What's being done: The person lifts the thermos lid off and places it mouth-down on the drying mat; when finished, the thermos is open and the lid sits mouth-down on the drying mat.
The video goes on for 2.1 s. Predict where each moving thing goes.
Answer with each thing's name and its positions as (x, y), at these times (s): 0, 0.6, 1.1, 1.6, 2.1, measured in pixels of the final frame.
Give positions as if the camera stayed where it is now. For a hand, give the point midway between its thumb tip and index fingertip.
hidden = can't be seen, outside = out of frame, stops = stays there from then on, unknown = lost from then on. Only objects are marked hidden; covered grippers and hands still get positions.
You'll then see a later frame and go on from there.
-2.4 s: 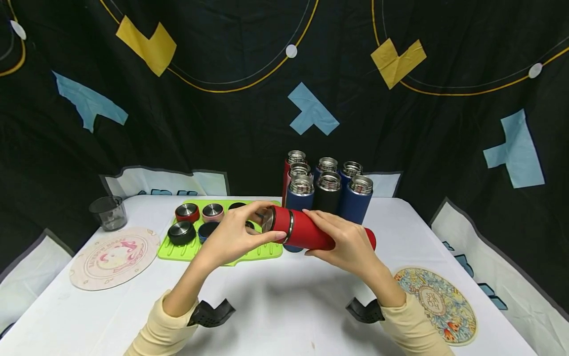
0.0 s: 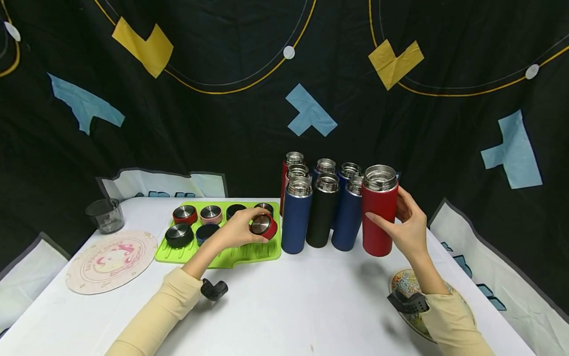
red thermos body: (379, 212) (396, 196) (389, 195) (379, 205) (376, 206)
right hand: (374, 198) (392, 181) (387, 181) (377, 191) (372, 194)

